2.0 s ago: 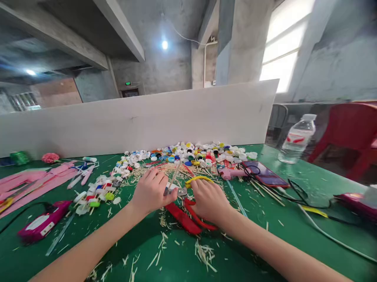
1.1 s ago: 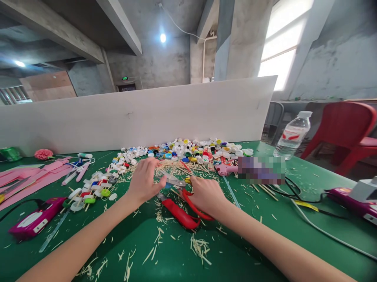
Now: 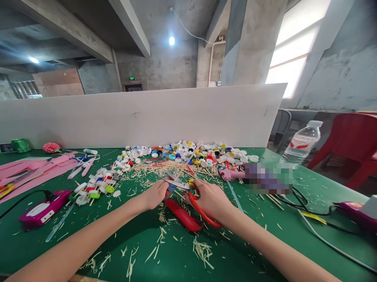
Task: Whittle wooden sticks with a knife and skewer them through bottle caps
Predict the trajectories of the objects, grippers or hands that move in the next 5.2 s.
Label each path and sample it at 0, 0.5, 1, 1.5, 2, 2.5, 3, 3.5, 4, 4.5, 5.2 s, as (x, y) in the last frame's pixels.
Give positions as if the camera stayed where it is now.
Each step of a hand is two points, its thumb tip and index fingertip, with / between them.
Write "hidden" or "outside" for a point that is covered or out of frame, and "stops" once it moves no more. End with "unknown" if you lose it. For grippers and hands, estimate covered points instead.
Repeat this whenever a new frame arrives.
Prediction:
red and yellow handled scissors: (193, 193) (193, 190) (191, 197) (189, 198) (197, 185) (194, 187) (192, 190) (194, 189) (193, 194) (188, 200) (198, 184)
light blue bottle cap: (171, 186) (170, 180) (172, 186) (169, 187) (159, 174) (171, 178) (168, 181) (171, 181) (174, 183) (171, 189) (169, 178)
thin wooden stick: hidden hidden (174, 173) (173, 169) hidden hidden hidden hidden (177, 172) (175, 168) (174, 158)
left hand: (169, 182)/(167, 193) (158, 168)/(167, 173) (178, 185)/(167, 183) (175, 180)/(166, 185) (166, 171)/(164, 166) (177, 180)/(177, 179) (173, 184)/(167, 190) (176, 186)/(173, 189) (174, 182)/(171, 180) (176, 185)/(168, 187) (176, 179)/(171, 172)
right hand: (186, 193)/(194, 191) (191, 189)/(197, 187) (192, 196)/(192, 190) (187, 198)/(190, 192) (192, 182)/(202, 187) (183, 187)/(194, 182) (182, 193)/(192, 187) (188, 189)/(196, 187) (193, 194)/(194, 188) (187, 200)/(190, 195) (187, 185)/(200, 182)

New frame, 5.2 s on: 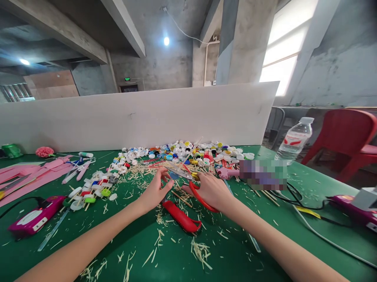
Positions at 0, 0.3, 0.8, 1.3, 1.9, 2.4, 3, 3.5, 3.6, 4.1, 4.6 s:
red and yellow handled scissors: (195, 183) (191, 186) (198, 179) (204, 174) (200, 176) (206, 180) stops
light blue bottle cap: (166, 179) (167, 177) (157, 170) (158, 169) (164, 174) (171, 188) (170, 187) (171, 188) (171, 188) (172, 188) (169, 185)
thin wooden stick: (170, 158) (170, 154) (169, 149) (174, 150) hidden hidden (178, 188) stops
left hand: (173, 179)/(168, 172) (170, 177)/(171, 180) (160, 169)/(160, 169) (161, 170)/(162, 169) (168, 177)/(166, 171) (175, 188)/(175, 181) (175, 188)/(172, 183) (177, 189)/(172, 184) (177, 189)/(172, 183) (176, 186)/(172, 185) (172, 186)/(173, 180)
right hand: (184, 185)/(197, 182) (179, 194)/(192, 186) (192, 182)/(201, 185) (202, 177)/(207, 174) (192, 174)/(190, 172) (181, 186)/(187, 189) (180, 188)/(186, 192) unknown

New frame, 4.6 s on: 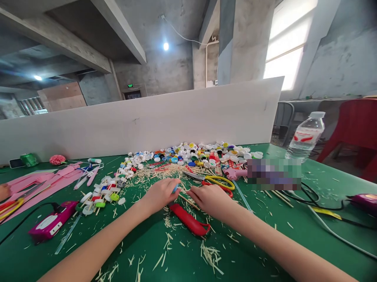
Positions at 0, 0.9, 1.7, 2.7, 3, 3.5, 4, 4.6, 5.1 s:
red utility knife: (188, 219) (188, 219) (188, 219) (188, 219) (188, 219) (188, 219) (188, 219) (183, 203) (180, 205)
light blue bottle cap: (176, 189) (169, 187) (193, 163) hidden hidden hidden hidden hidden hidden
short whittled wooden stick: hidden hidden (188, 202) (188, 202) (193, 199) (191, 196) (166, 185) (158, 180) (163, 184)
left hand: (178, 189)/(179, 183) (177, 195)/(172, 184) (197, 167)/(195, 164) (187, 186)/(184, 188) (191, 196)/(191, 197) (190, 198)/(186, 196) (167, 177)/(169, 176) (160, 169)/(162, 174) (166, 171)/(169, 179)
right hand: (189, 192)/(196, 197) (194, 190)/(198, 194) (194, 194)/(198, 199) (200, 191)/(201, 196) (205, 199)/(205, 204) (193, 193)/(195, 201) (183, 202)/(184, 190) (186, 204)/(179, 198) (188, 205)/(172, 198)

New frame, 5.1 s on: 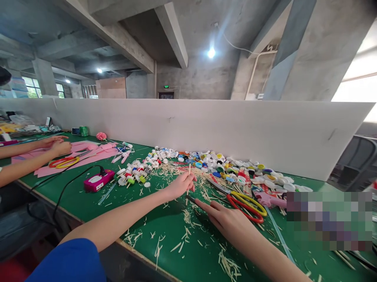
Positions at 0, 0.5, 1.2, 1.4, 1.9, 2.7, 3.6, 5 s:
red utility knife: (203, 209) (204, 215) (204, 211) (203, 211) (202, 217) (203, 217) (203, 212) (203, 219)
short whittled wooden stick: (188, 183) (190, 183) (189, 184) (188, 182) (189, 183) (189, 183) (188, 184) (180, 181)
left hand: (195, 173)/(196, 182) (197, 174)/(196, 183) (195, 174)/(195, 183) (194, 174)/(194, 183) (195, 174)/(196, 184) (193, 173)/(191, 185) (192, 174)/(187, 185) (186, 163)/(186, 158)
right hand: (210, 212)/(195, 200) (209, 217)/(193, 205) (207, 212)/(194, 198) (206, 211)/(192, 197) (207, 216)/(192, 203) (208, 215)/(193, 201) (208, 213)/(194, 199) (208, 220)/(192, 205)

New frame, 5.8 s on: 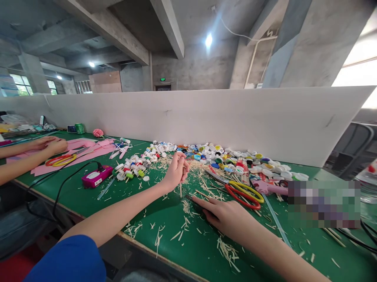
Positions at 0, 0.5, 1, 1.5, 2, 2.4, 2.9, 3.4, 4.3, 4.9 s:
red utility knife: (202, 209) (197, 201) (197, 202) (196, 201) (196, 203) (196, 202) (197, 209) (213, 193) (198, 203) (198, 201)
left hand: (185, 157)/(187, 159) (186, 159)/(188, 162) (187, 160)/(189, 163) (186, 159)/(189, 165) (188, 159)/(188, 174) (188, 160)/(189, 175) (188, 159)/(188, 172) stops
right hand: (208, 209)/(192, 196) (206, 204)/(190, 191) (203, 204)/(189, 191) (203, 205)/(189, 193) (205, 206)/(189, 193) (205, 206)/(189, 193) (205, 210)/(189, 198) (217, 194)/(204, 182) (204, 206)/(189, 194) (205, 204)/(190, 191)

